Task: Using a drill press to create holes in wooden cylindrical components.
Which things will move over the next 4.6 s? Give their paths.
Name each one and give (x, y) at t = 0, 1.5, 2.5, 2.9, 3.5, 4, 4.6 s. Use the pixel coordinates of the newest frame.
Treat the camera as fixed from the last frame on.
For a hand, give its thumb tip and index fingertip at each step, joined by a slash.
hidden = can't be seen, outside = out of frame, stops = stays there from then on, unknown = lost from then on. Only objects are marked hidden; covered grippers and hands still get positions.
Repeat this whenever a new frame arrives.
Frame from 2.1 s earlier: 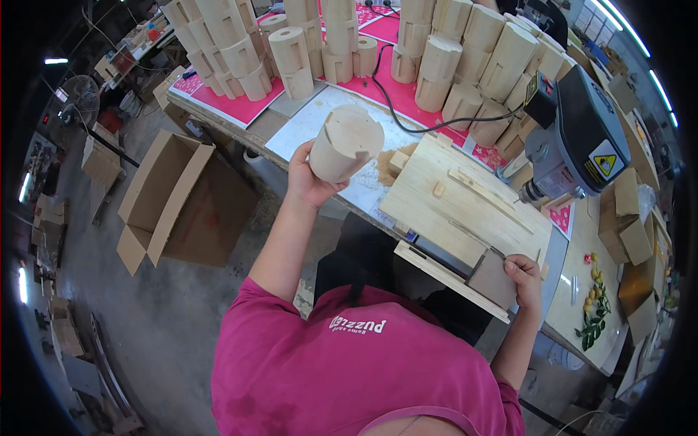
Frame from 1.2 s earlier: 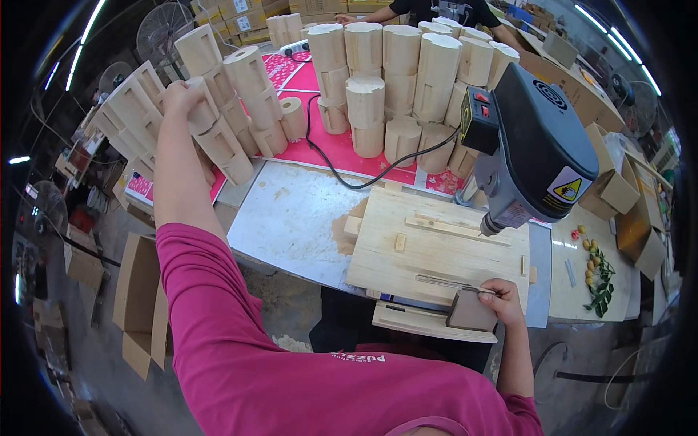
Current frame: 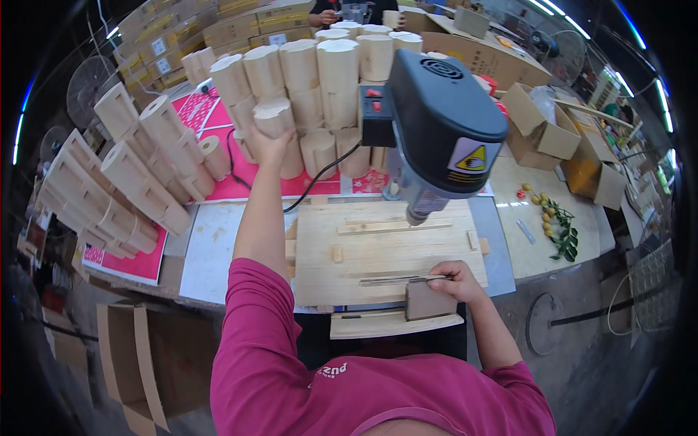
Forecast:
slotted wooden cylinder: (274, 120) (364, 288) (402, 241) (388, 234) (387, 236) (387, 234) (410, 234)
wooden jig with metal guide: (419, 302) (419, 280) (436, 241) (423, 237) (424, 238) (422, 237) (443, 237)
drill press lever with red knob: hidden hidden hidden hidden (497, 137) (469, 198) (483, 143)
left hand: (296, 130)/(261, 116) (375, 271)/(368, 261) (386, 280)/(370, 244) (370, 266)/(362, 236) (367, 266)/(363, 241) (368, 265)/(362, 239) (390, 263)/(384, 235)
right hand: (431, 285)/(430, 278) (456, 276)/(454, 263) (454, 243)/(467, 225) (442, 236)/(454, 217) (496, 104)/(498, 111) (461, 224)/(459, 211) (488, 86)/(484, 100)

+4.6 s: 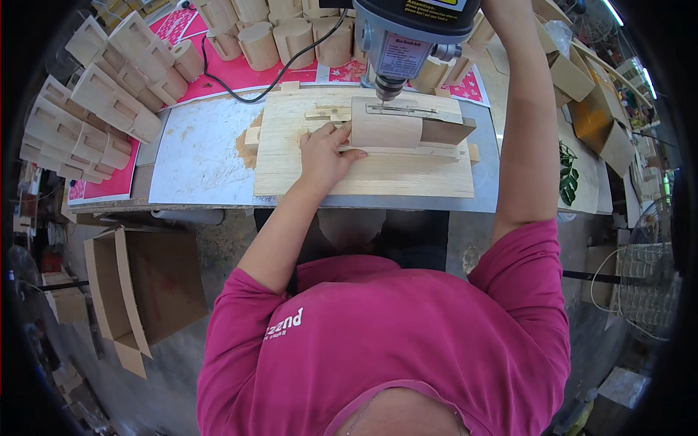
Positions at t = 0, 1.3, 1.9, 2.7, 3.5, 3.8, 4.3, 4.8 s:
slotted wooden cylinder: (386, 124) (382, 125) (309, 171) (288, 190) (368, 156) (374, 124) (362, 122) (359, 123)
wooden jig with metal guide: (425, 133) (422, 133) (418, 207) (397, 198) (411, 166) (414, 135) (401, 132) (399, 131)
left hand: (362, 156)/(358, 124) (360, 157)/(352, 127) (283, 182)/(280, 164) (257, 166)/(262, 183) (347, 193)/(340, 152) (349, 161)/(340, 124) (335, 159)/(328, 130) (335, 158)/(328, 131)
right hand: outside outside (442, 187)/(440, 180) (441, 200)/(443, 177) (429, 169)/(431, 153) (428, 138)/(434, 117) (449, 90)/(456, 67) outside

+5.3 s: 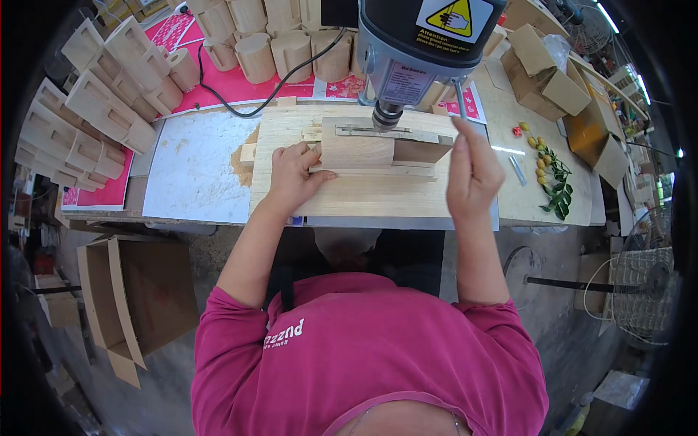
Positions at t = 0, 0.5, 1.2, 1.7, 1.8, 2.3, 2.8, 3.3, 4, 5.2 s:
slotted wooden cylinder: (357, 144) (360, 145) (382, 146) (382, 146) (382, 144) (384, 142) (283, 203) (270, 209) (340, 216) (360, 142)
wooden jig with metal guide: (398, 153) (400, 152) (421, 154) (421, 154) (422, 153) (422, 151) (409, 230) (393, 234) (401, 220) (400, 151)
drill press lever with red knob: (461, 107) (485, 80) (471, 98) (456, 111) (473, 98) (486, 32) (486, 32) (486, 32) (486, 32) hidden
left hand: (332, 178)/(329, 147) (336, 179)/(333, 150) (355, 178)/(345, 163) (353, 177)/(347, 156) (353, 179)/(348, 149) (359, 174)/(349, 151) (265, 204)/(261, 194) (231, 185)/(244, 190) (301, 189)/(310, 209) (333, 178)/(326, 144)
right hand: (460, 136)/(456, 119) (497, 63)/(493, 69) (485, 111)/(480, 119) (453, 137)/(451, 129) (481, 107)/(479, 99) (462, 90)/(460, 75) (433, 204)/(429, 205) (437, 228)/(440, 210) (438, 219)/(439, 204) (421, 146)/(427, 119)

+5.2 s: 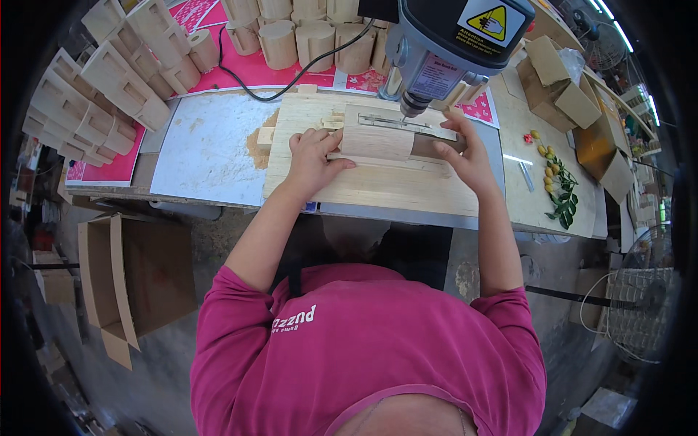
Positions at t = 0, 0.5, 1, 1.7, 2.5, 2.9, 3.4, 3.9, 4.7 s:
slotted wooden cylinder: (378, 134) (377, 135) (377, 133) (402, 136) (400, 136) (398, 136) (402, 135) (292, 172) (200, 162)
wooden jig with metal guide: (418, 146) (417, 147) (416, 146) (441, 150) (438, 148) (436, 149) (439, 150) (418, 218) (409, 219)
drill press lever with red knob: hidden hidden (486, 102) (480, 106) (474, 110) (508, 82) (512, 39) stops
left hand: (350, 168)/(345, 133) (349, 168)/(347, 135) (349, 167)/(349, 134) (373, 167)/(369, 133) (374, 168)/(371, 135) (371, 168)/(369, 134) (377, 163)/(370, 139) (269, 167)/(267, 168) (156, 161)/(172, 154)
right hand: (438, 143)/(447, 117) outside/(508, 13) (483, 131)/(481, 119) outside/(516, 11) (461, 138)/(462, 129) (520, 68)/(519, 63) (469, 119)/(472, 102) (444, 194)/(441, 192) (429, 194)/(428, 192)

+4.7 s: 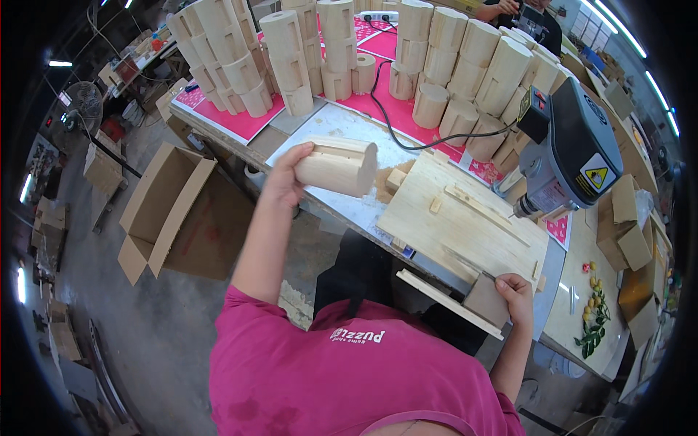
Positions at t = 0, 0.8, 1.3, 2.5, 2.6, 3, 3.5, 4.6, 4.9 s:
slotted wooden cylinder: (335, 166) outside stops
slotted wooden cylinder: (430, 106) (430, 106) (430, 106) (430, 102) (429, 102) (403, 109) (474, 195) (480, 257) (475, 257)
wooden jig with metal guide: (472, 296) (472, 293) (471, 295) (470, 294) (470, 293) (469, 295) (477, 312) (499, 271) (499, 272)
left hand: (305, 143)/(318, 145) outside outside (438, 112)/(416, 80) (436, 109)/(409, 81) (371, 94)/(391, 92) (448, 208)/(459, 146) (459, 266)/(469, 212) (442, 270)/(449, 240)
right hand: (497, 282)/(496, 280) (495, 282)/(497, 283) (494, 285)/(497, 284) (489, 282)/(491, 281) (488, 282)/(491, 281) (486, 282)/(489, 280) (500, 304)/(506, 291) (515, 279)/(526, 263) (510, 279)/(532, 267)

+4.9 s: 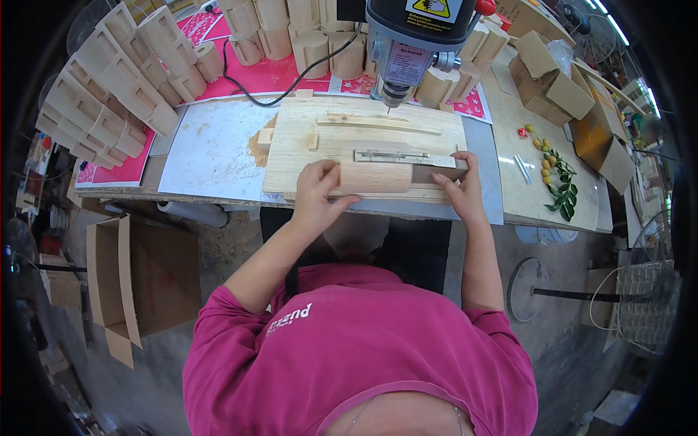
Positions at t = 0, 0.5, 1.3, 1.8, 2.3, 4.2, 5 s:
slotted wooden cylinder: (375, 172) (377, 134) (368, 130) (367, 131) (368, 132) (391, 132) (292, 174)
wooden jig with metal guide: (416, 175) (415, 146) (405, 142) (404, 142) (404, 143) (427, 143) (424, 218)
drill press lever with red knob: (473, 24) (473, 24) (473, 24) (479, 34) (456, 93) (471, 32) (481, 19)
left hand: (354, 202)/(343, 170) (355, 166)/(347, 132) (341, 164)/(340, 138) (341, 165)/(341, 138) (341, 165)/(342, 138) (364, 162)/(363, 132) (275, 161)/(276, 156)
right hand: (434, 176)/(453, 154) (429, 151)/(455, 137) (456, 100)/(468, 79) outside/(483, 13) (450, 120)/(448, 111) outside (442, 195)/(440, 197)

